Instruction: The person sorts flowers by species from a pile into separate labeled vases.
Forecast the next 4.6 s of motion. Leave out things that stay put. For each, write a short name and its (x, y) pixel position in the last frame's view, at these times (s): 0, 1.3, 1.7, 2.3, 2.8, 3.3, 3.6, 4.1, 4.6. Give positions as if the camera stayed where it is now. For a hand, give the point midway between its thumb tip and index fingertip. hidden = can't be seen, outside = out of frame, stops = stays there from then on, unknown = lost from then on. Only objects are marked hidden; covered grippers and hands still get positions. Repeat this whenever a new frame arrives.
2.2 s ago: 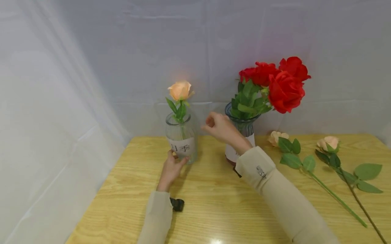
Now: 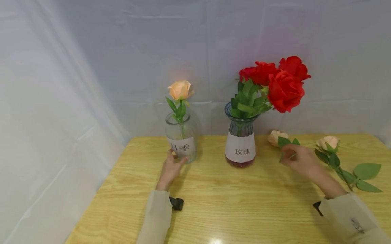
peach rose with light green stem: (290, 150) (290, 150) (290, 150) (304, 169) (310, 163) (314, 153) (318, 148) (332, 138) (331, 134)

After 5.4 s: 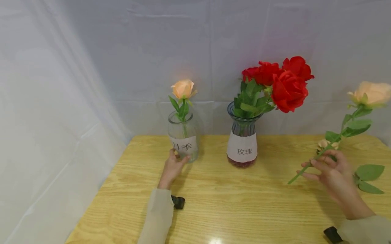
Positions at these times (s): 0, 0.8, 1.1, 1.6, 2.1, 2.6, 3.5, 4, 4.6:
peach rose with light green stem: (342, 132) (334, 134) (326, 132) (327, 134) (321, 131) (317, 131) (300, 131) (297, 124) (290, 111)
right hand: (306, 155) (293, 150) (285, 148) (278, 146) (269, 141) (261, 134) (241, 138) (235, 130) (228, 119)

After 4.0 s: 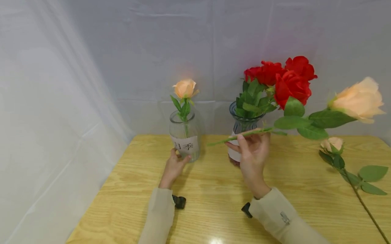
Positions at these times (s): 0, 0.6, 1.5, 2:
peach rose with light green stem: (299, 124) (293, 111) (274, 106) (242, 86)
right hand: (237, 130) (230, 119) (212, 108) (198, 107)

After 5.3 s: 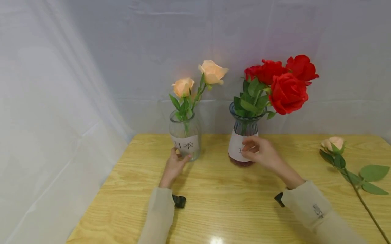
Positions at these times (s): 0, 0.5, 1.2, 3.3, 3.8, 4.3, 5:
peach rose with dark stem: (349, 178) (349, 178) (349, 178) hidden hidden (359, 153) (359, 144)
right hand: (236, 148) (254, 151) (287, 158) unknown

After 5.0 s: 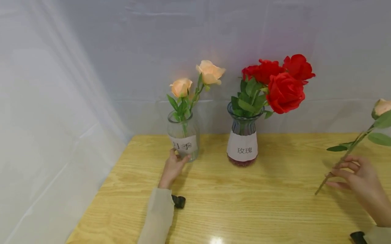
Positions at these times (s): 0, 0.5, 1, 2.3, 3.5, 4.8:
peach rose with dark stem: (356, 142) (357, 134) (345, 129) (327, 110) (316, 117) (267, 134)
right hand: (323, 164) (318, 155) (304, 148) (276, 129) (250, 125) (207, 136)

